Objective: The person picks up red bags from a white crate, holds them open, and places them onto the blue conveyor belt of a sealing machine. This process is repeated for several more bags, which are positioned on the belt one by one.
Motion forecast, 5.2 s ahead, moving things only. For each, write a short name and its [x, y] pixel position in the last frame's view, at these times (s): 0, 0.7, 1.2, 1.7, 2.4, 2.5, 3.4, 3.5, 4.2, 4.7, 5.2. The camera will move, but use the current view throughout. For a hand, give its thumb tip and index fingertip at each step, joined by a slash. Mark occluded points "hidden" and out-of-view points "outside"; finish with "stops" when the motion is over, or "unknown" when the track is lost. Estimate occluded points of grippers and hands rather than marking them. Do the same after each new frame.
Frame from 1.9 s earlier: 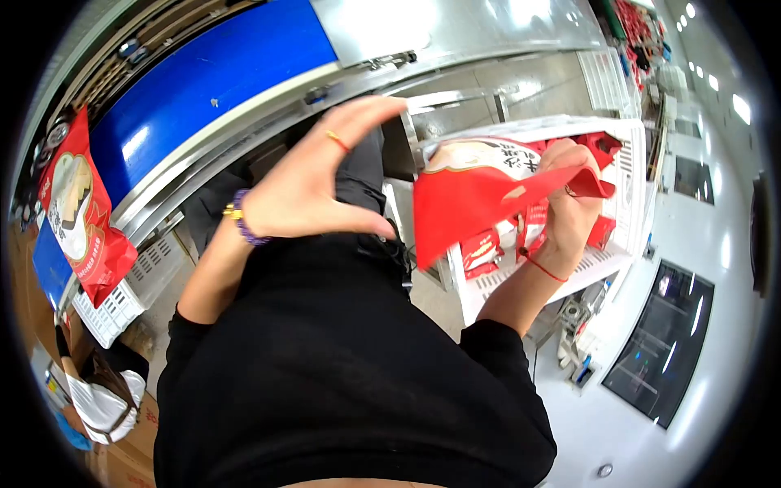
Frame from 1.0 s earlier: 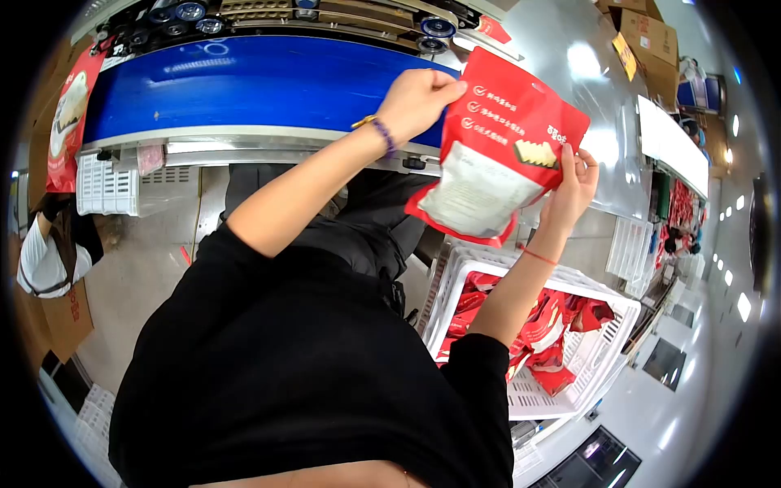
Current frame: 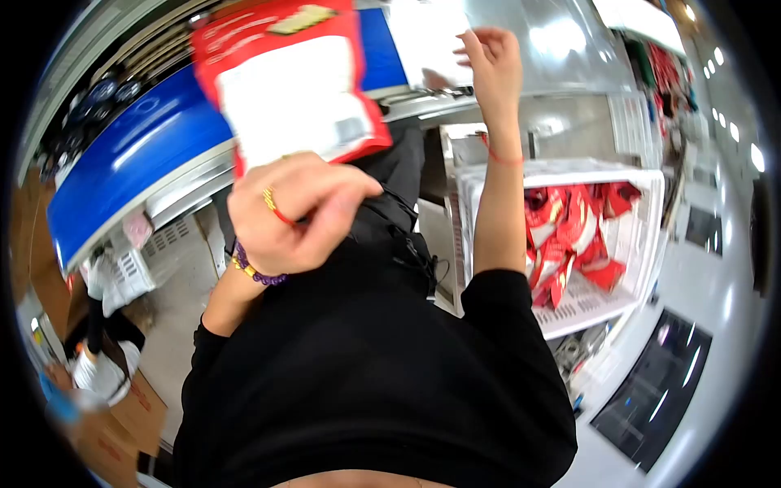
red snack bag: [619, 198] [619, 198] [619, 198] [637, 202] [525, 136] [492, 116] [487, 58] [470, 54] [432, 92] stops
red snack bag: hidden hidden hidden hidden hidden hidden hidden hidden [561, 212] [580, 218] [581, 237]
left hand: [353, 176]/[361, 180] [439, 222]/[437, 225] [479, 231]/[474, 231] [487, 213]/[480, 210] [449, 170]/[429, 130] [423, 139]/[399, 104] outside/[421, 18] outside/[402, 13] [456, 116]/[466, 116] [485, 170]/[490, 171] [508, 218]/[549, 148]
right hand: [466, 33]/[477, 32] [475, 213]/[478, 202] [545, 205]/[543, 195] [644, 212]/[642, 216] [599, 122]/[624, 115] [559, 135]/[571, 80] [528, 21]/[538, 29] [514, 13]/[529, 24] [551, 137]/[540, 127] [557, 217]/[577, 213] [589, 267]/[598, 260]

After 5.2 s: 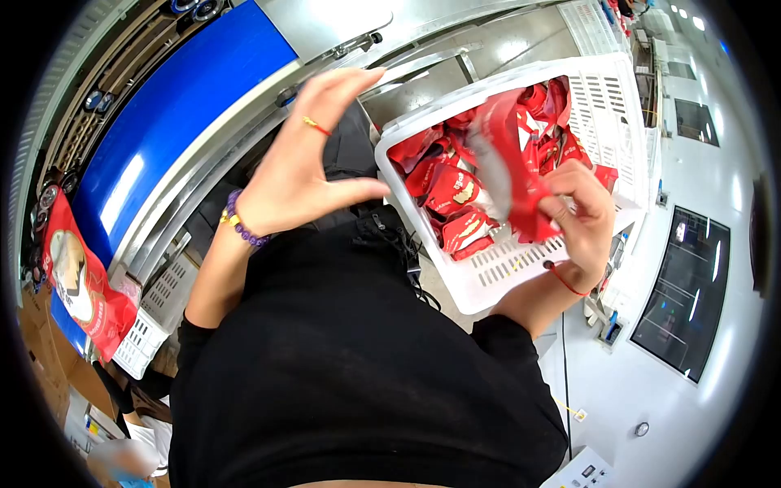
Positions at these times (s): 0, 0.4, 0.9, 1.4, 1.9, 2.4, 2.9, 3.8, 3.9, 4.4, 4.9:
red snack bag: [510, 165] [344, 140] [273, 28] [265, 33] [79, 251] [79, 251] [79, 251] [79, 251] [79, 251] hidden hidden
red snack bag: hidden hidden hidden hidden [504, 129] [499, 131] [399, 86] [335, 39] [336, 38] [259, 66] [211, 101]
left hand: [380, 179]/[386, 73] [324, 155]/[307, 131] [238, 16]/[246, 25] [195, 17]/[202, 22] [85, 160]/[107, 140] [328, 115]/[344, 122] [386, 130]/[359, 70] [283, 17]/[292, 23] [278, 11]/[285, 16] [180, 60]/[192, 68] [293, 86]/[303, 94]
right hand: [537, 202]/[546, 189] [456, 162]/[424, 80] outside outside outside [493, 126]/[501, 127] [428, 99]/[467, 104] outside outside outside [446, 46]/[451, 41]

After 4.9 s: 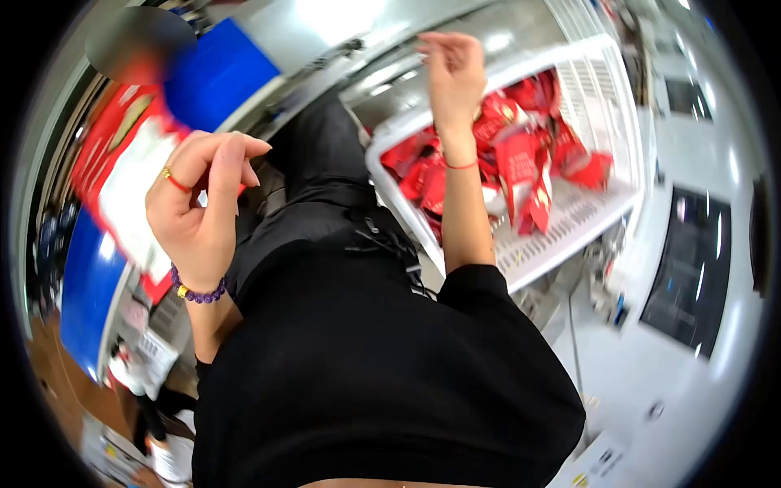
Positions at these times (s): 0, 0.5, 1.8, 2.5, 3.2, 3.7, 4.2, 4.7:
red snack bag: [541, 183] [547, 171] [203, 148] [210, 80] [113, 205] stops
red snack bag: [516, 168] [516, 168] [516, 168] [516, 168] [516, 168] [538, 152] [363, 215] [297, 153]
left hand: [233, 137]/[250, 142] [324, 135]/[330, 142] [204, 95]/[229, 88] [155, 50]/[166, 54] [237, 174]/[252, 179] [309, 152]/[315, 162] [321, 223]/[293, 87] [233, 165]/[219, 138]
right hand: [437, 42]/[443, 36] [540, 176]/[533, 184] [372, 45]/[358, 40] outside [440, 70]/[443, 65] [544, 156]/[544, 163] [434, 201]/[445, 182] [344, 124]/[343, 95]

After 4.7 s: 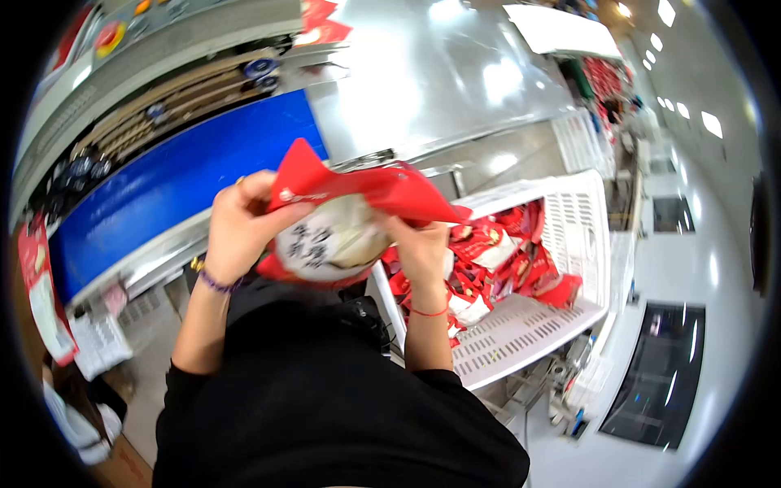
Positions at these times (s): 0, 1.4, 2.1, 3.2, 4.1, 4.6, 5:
red snack bag: [348, 220] [127, 228] [127, 228] [127, 228] hidden hidden hidden
red snack bag: hidden hidden [458, 273] [442, 131] [388, 126] [362, 158] [362, 158]
red snack bag: hidden hidden hidden hidden hidden [477, 228] [484, 273]
left hand: [307, 209]/[303, 187] [191, 188]/[205, 184] [360, 275]/[378, 219] [413, 113]/[409, 114] [335, 85]/[329, 95] [403, 210]/[406, 216] [431, 222]/[429, 229]
right hand: [380, 212]/[385, 192] [375, 142]/[368, 137] [491, 261]/[497, 254] [477, 122]/[465, 120] [416, 76]/[431, 82] [455, 176]/[449, 171] [477, 294]/[474, 284]

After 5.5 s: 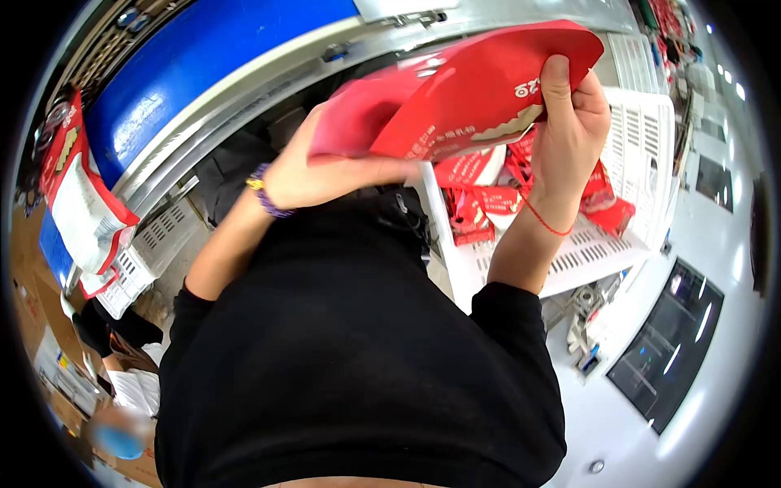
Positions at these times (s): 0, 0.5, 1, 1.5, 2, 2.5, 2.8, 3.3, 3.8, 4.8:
red snack bag: [464, 100] outside outside outside [168, 58] [168, 58] [168, 58] [168, 58] [168, 58] hidden
red snack bag: hidden hidden hidden hidden [511, 198] [505, 203] [520, 216] [510, 203] hidden hidden
red snack bag: [470, 222] [470, 222] [470, 222] [470, 222] [470, 222] [470, 222] [470, 222] [463, 210] [495, 189] outside
left hand: [410, 173]/[422, 91] outside/[318, 2] outside outside/[222, 7] [307, 43]/[320, 59] [349, 70]/[352, 85] [391, 95]/[393, 104] [361, 113]/[364, 120] [394, 139]/[406, 78] outside
right hand: [554, 57]/[537, 41] [475, 7]/[464, 4] outside outside [523, 114]/[518, 112] [521, 191]/[526, 190] [537, 221]/[542, 219] [459, 191]/[460, 169] [556, 198]/[559, 171] outside

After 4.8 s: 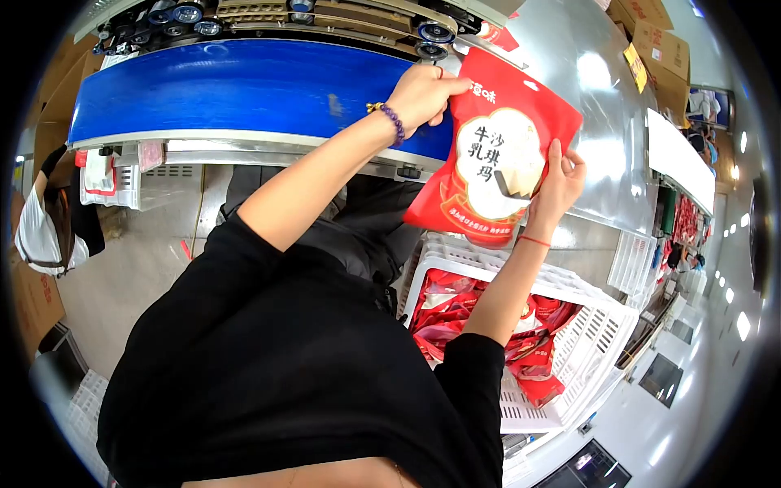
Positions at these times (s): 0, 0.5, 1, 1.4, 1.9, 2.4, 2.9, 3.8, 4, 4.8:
red snack bag: [494, 152] [406, 120] [299, 89] [299, 89] [299, 89] [299, 89] [299, 89] hidden hidden hidden
red snack bag: hidden hidden hidden [491, 295] [512, 311] [440, 198] [469, 164] [468, 163] [469, 162] [459, 189]
left hand: [469, 80]/[465, 93] [351, 37]/[350, 62] [405, 175]/[411, 186] [451, 226]/[447, 236] [427, 224]/[424, 229] [418, 222]/[427, 150] [425, 120]/[421, 121] [427, 114]/[389, 126] [432, 105]/[402, 110] [437, 136]/[420, 142]
right hand: [557, 139]/[563, 146] [490, 81]/[507, 96] [542, 256]/[549, 251] [474, 284]/[501, 288] [524, 314]/[529, 316] [503, 263]/[562, 263] [518, 197]/[518, 184] [536, 189]/[538, 183] [543, 180]/[533, 176] [529, 201]/[525, 189]

